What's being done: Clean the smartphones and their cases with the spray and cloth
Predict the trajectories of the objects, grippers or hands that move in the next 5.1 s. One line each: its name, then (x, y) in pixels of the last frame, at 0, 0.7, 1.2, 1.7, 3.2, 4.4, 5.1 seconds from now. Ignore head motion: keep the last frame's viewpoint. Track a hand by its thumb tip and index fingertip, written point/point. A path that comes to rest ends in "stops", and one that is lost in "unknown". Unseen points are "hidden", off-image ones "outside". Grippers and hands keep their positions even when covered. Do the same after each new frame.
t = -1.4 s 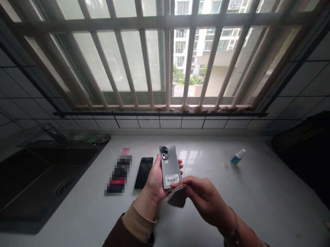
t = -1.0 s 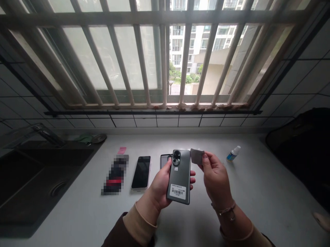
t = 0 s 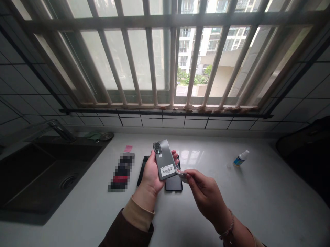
gray smartphone with barcode sticker: (164, 160) (163, 156) (165, 156) (170, 163) (173, 172) (171, 185) (171, 185)
black smartphone in clear case: (143, 171) (143, 171) (143, 171) (143, 171) (143, 171) (151, 168) (174, 165)
gray cleaning cloth: (181, 174) (179, 179) (179, 184) (205, 176) (212, 180) stops
left hand: (156, 150)/(170, 149) (152, 150)/(161, 147) (163, 150)/(158, 146) (177, 162)/(165, 150) (170, 168)/(167, 166) (156, 167)/(148, 159) (177, 159)/(168, 155)
right hand: (187, 177)/(181, 175) (185, 171)/(180, 172) (186, 174)/(179, 177) (206, 167)/(207, 173) (180, 176)/(179, 172) (182, 172)/(181, 170) (178, 176)/(176, 165)

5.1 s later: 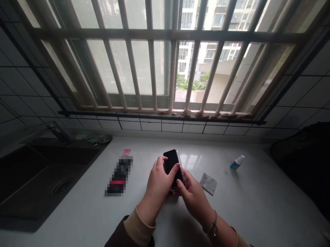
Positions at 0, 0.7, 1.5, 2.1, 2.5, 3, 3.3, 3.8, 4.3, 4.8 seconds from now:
black smartphone in clear case: (173, 169) (170, 176) (169, 168) (172, 164) (179, 168) (179, 172) (179, 173) (170, 167) (161, 170) (150, 171)
left hand: (175, 163)/(167, 159) (157, 152)/(167, 153) (152, 153)/(162, 151) (156, 153)/(159, 155) (165, 156)/(167, 159) (167, 156)/(172, 161) (166, 156)/(169, 159) (163, 156)/(168, 157) (171, 169)/(159, 160) (157, 172)/(151, 167)
right hand: (176, 180)/(174, 170) (170, 191)/(170, 177) (173, 185)/(178, 169) (183, 176)/(190, 161) (193, 169)/(189, 163) (196, 170)/(189, 169) (195, 170)/(187, 171) (182, 173)/(174, 177) (170, 187)/(169, 185) (176, 181)/(173, 181)

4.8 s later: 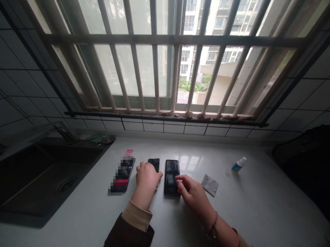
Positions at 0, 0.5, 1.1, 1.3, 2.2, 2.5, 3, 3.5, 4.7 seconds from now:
gray smartphone with barcode sticker: (172, 177) (172, 177) (174, 175) (174, 171) (176, 164) (174, 165) (170, 173) (169, 169) (175, 178)
left hand: (160, 172)/(154, 167) (164, 165)/(160, 163) (176, 176)/(171, 168) (178, 169)/(174, 166) (176, 161)/(176, 158) (174, 160)/(174, 157) (160, 154)/(158, 154) (152, 151)/(155, 152) (177, 169)/(165, 160)
right hand: (178, 181)/(175, 181) (181, 181)/(181, 174) (178, 180)/(181, 173) (181, 176)/(183, 170) (182, 176)/(180, 174) (182, 175)/(179, 174) (182, 175)/(180, 176) (174, 187)/(173, 179) (177, 198)/(178, 180)

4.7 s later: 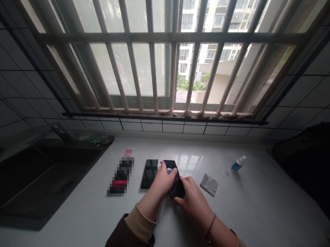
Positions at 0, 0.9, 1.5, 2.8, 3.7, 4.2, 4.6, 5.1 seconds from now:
gray smartphone with barcode sticker: (174, 178) (173, 178) (167, 175) stops
small spray bottle with blue label: (238, 164) (238, 164) (228, 160) (155, 144) stops
small clear bottle cap: (227, 172) (227, 172) (227, 172) (227, 172) (211, 164) (172, 143) (158, 135) (158, 138)
left hand: (176, 169)/(164, 161) (177, 177)/(165, 165) (180, 192)/(170, 170) (180, 193)/(171, 172) (178, 194)/(171, 174) (179, 189)/(170, 171) stops
right hand: (176, 199)/(176, 180) (204, 165)/(204, 157) (226, 153)/(228, 152) (152, 146)/(156, 134) (208, 164)/(209, 164) (171, 144)/(171, 141) (156, 139)/(155, 135) (153, 140)/(154, 138)

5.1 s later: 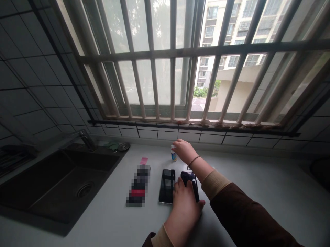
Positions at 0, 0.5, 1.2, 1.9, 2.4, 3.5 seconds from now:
small spray bottle with blue label: (174, 154) (174, 154) (168, 152) (175, 152) (192, 181) (201, 183)
small clear bottle cap: (174, 145) (173, 146) (184, 150) (203, 160) (204, 176) (208, 177)
left hand: (201, 203)/(190, 184) (201, 203)/(190, 184) (173, 158)/(167, 158) (177, 157)/(174, 154) (198, 185)/(192, 186) (209, 194)/(203, 186)
right hand: (172, 148)/(173, 146) (173, 149)/(173, 146) (184, 152)/(184, 150) (202, 159)/(203, 158) (205, 179)/(206, 175) (211, 179)/(214, 177)

